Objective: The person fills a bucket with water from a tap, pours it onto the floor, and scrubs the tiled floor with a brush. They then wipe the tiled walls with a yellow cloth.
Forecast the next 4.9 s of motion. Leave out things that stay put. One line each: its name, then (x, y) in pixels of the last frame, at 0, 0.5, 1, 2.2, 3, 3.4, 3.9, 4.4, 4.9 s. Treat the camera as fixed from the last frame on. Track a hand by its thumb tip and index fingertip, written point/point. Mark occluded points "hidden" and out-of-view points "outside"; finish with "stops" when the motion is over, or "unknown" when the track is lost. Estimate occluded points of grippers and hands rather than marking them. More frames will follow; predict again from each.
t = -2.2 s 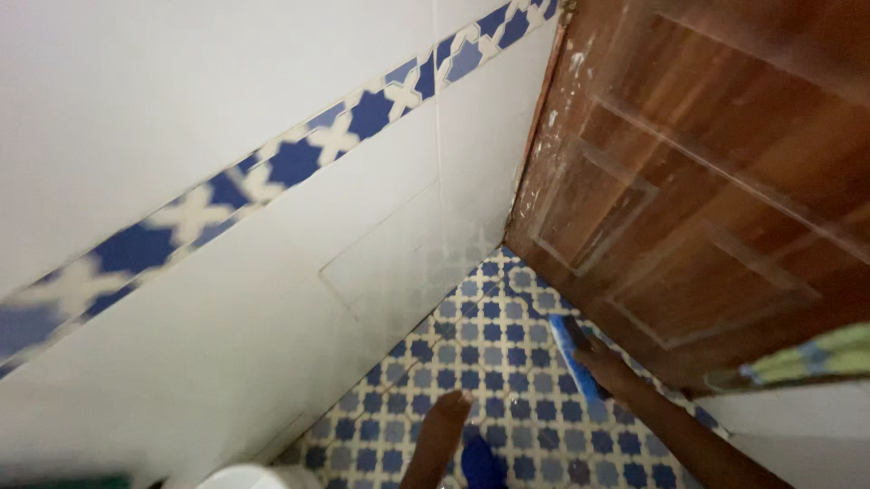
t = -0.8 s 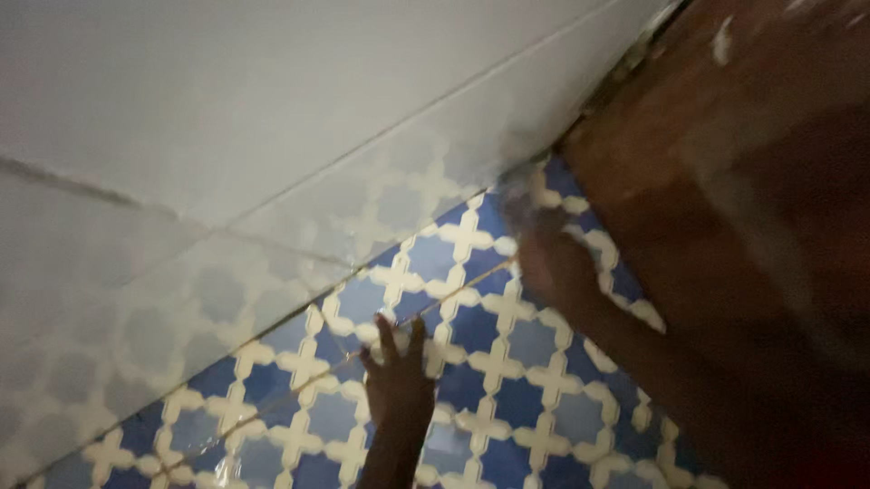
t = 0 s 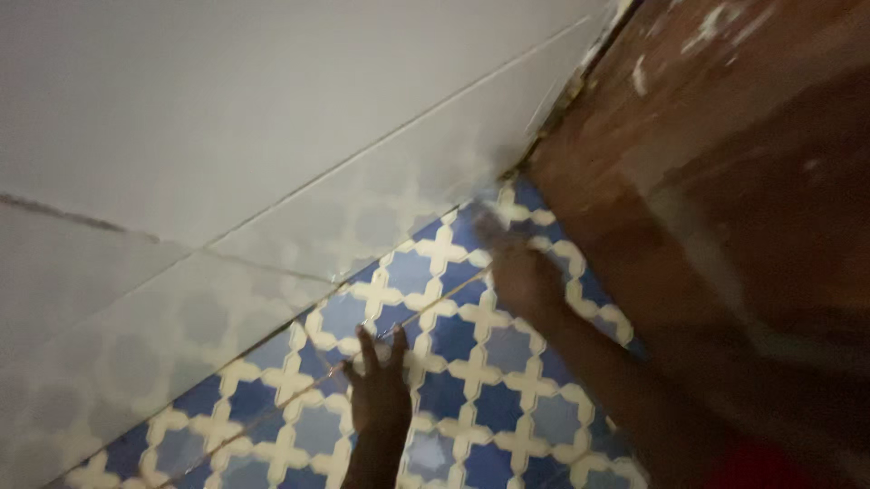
blue scrub brush: (495, 234) (373, 340) (426, 291) (383, 311) (375, 345) (305, 392) (331, 377) (324, 393) (333, 443)
left hand: (388, 387)/(397, 325) (360, 376)/(345, 338) (327, 414)/(340, 364) (320, 424)/(329, 369) (286, 441)/(279, 397) (288, 447)/(283, 402) (275, 448)/(269, 410) (256, 461)/(242, 419) (251, 459)/(238, 426)
right hand: (505, 256)/(504, 226) (399, 347)/(391, 316) (409, 343)/(408, 312) (392, 336)/(400, 306) (371, 395)/(373, 362) (329, 418)/(308, 383) (360, 405)/(339, 373) (309, 456)/(303, 402) (296, 459)/(302, 423)

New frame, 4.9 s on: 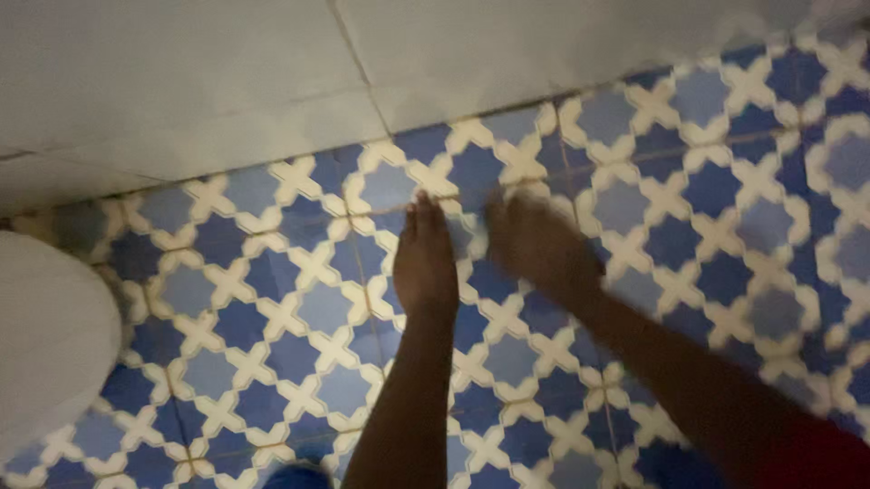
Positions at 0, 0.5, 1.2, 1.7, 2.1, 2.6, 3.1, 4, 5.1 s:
blue scrub brush: (541, 240) (509, 248) (448, 256) (472, 217) (492, 220) (436, 224) (698, 191) (749, 284) (591, 285)
left hand: (431, 231)/(427, 194) (420, 233)/(398, 194) (295, 224)/(293, 194) (355, 239)/(354, 206) (361, 242)/(367, 208) (372, 243)/(375, 218) (413, 255)/(372, 207) (571, 270)/(580, 191) (505, 226)/(528, 176)
right hand: (495, 243)/(508, 211) (492, 185)/(494, 161) (398, 260)/(396, 232) (435, 217)/(444, 193) (452, 216)/(462, 189) (404, 207)/(415, 195) (641, 211)/(669, 187) (698, 271)/(701, 250) (559, 255)/(586, 242)

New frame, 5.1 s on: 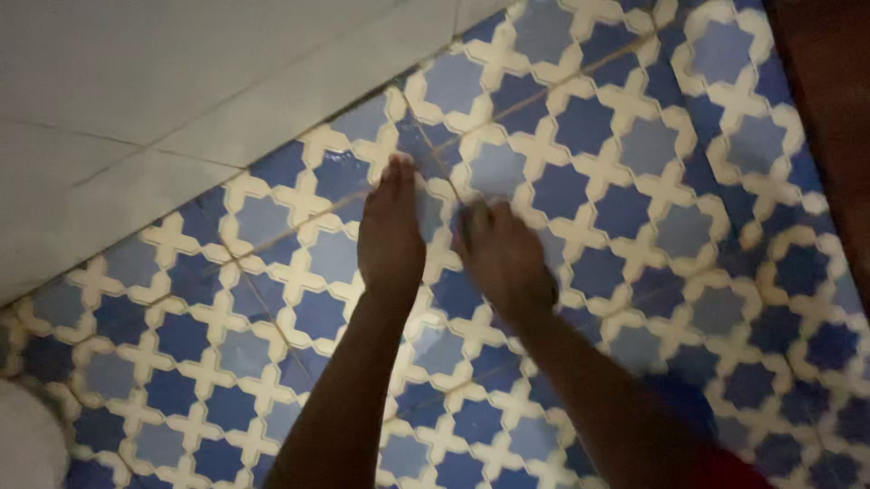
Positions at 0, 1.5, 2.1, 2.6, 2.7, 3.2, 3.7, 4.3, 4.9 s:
blue scrub brush: (500, 254) (479, 249) (523, 307) (531, 356) (540, 321) (499, 350) (350, 410) outside hidden
left hand: (405, 218)/(410, 163) (389, 238)/(380, 195) (352, 294)/(332, 245) (351, 298)/(327, 249) (353, 300)/(333, 253) (343, 314)/(331, 270) (267, 397)/(224, 353) outside unknown
right hand: (462, 233)/(485, 212) (438, 233)/(454, 202) (479, 310)/(491, 283) (492, 313)/(503, 292) (490, 339)/(496, 307) (459, 346)/(466, 317) (332, 414)/(351, 379) outside unknown

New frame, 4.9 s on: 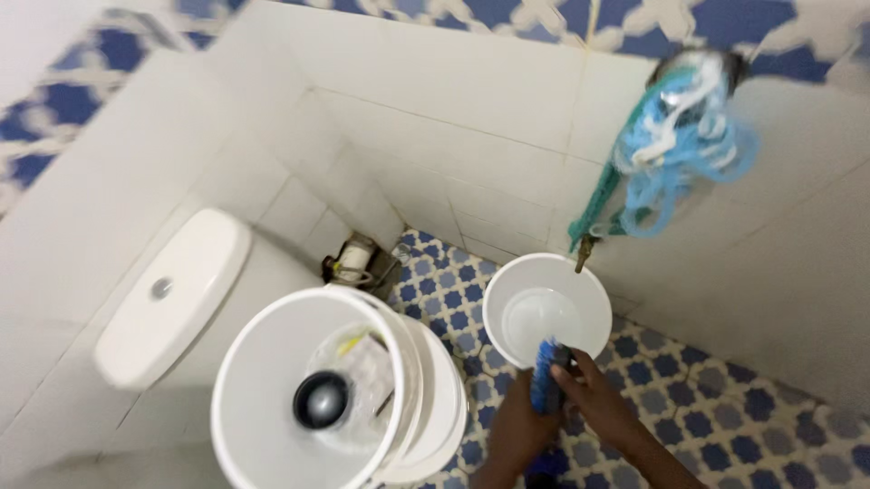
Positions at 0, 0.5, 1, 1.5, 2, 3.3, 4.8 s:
blue scrub brush: (548, 376) (412, 365) (346, 369) (350, 365) hidden hidden hidden
small white plastic bucket: (546, 312) (546, 312) (546, 312) (546, 312) (546, 312) outside outside
left hand: (564, 409)/(538, 371) (444, 374)/(417, 326) (370, 385)/(349, 365) (432, 338)/(426, 308) (514, 381)/(512, 355) (675, 443)/(677, 404) outside
right hand: (556, 367)/(563, 355) (477, 353)/(483, 326) (396, 364)/(412, 362) (511, 414)/(516, 424) (557, 424)/(571, 423) outside outside

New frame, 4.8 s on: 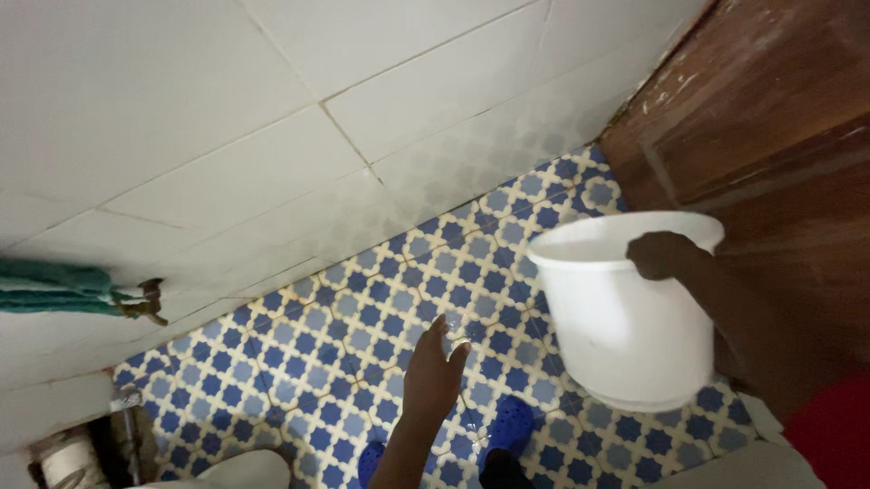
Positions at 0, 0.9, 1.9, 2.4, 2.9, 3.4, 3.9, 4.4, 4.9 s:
small white plastic bucket: (628, 307) (630, 382) (527, 346) (584, 407) (499, 367) (341, 399) (350, 444) (294, 433) (292, 437)
left hand: (464, 346)/(438, 317) (489, 349)/(462, 323) (441, 390)/(411, 365) (403, 406)/(379, 380) (337, 407)/(316, 383) (257, 425)/(239, 399) (179, 446)/(154, 420) (144, 440)/(123, 418) (156, 467)/(136, 451)
right hand: (641, 259)/(635, 261) (671, 383)/(656, 380) (578, 378)/(573, 376) (624, 395)/(618, 396) (512, 347)/(522, 348) (391, 365)/(396, 368) (417, 407)/(414, 406) (336, 376)/(345, 374) (384, 419)/(383, 418)

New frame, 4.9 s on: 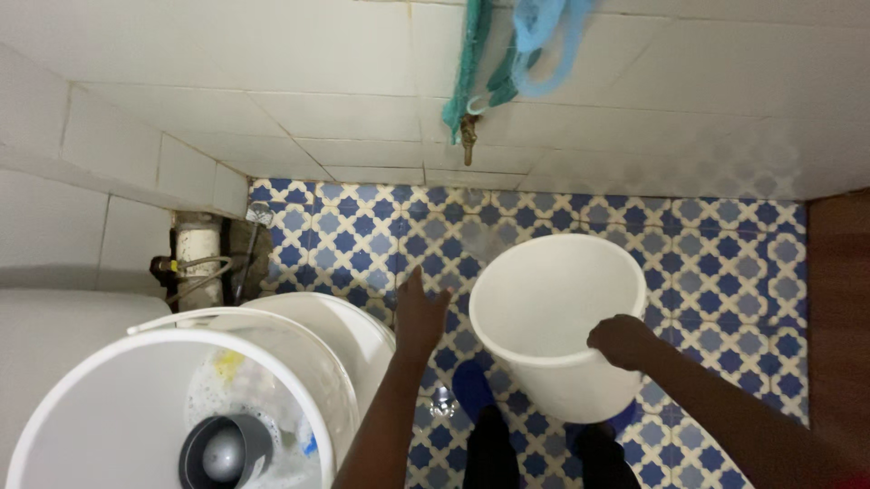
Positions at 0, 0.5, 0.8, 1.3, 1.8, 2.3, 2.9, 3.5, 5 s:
small white plastic bucket: (559, 323) (490, 276) (450, 226) (475, 210) stops
brown wooden door: (841, 312) (841, 312) (841, 312) (841, 312) (841, 312) (841, 312) outside hidden hidden
left hand: (451, 290)/(415, 267) (452, 328)/(420, 313) (455, 333)/(425, 315) (503, 312)/(473, 285) (645, 281)/(615, 231) outside outside outside unknown
right hand: (609, 348)/(598, 346) (518, 296)/(513, 298) (504, 273)/(503, 274) (543, 334)/(534, 313) (844, 340)/(826, 317) outside outside outside unknown

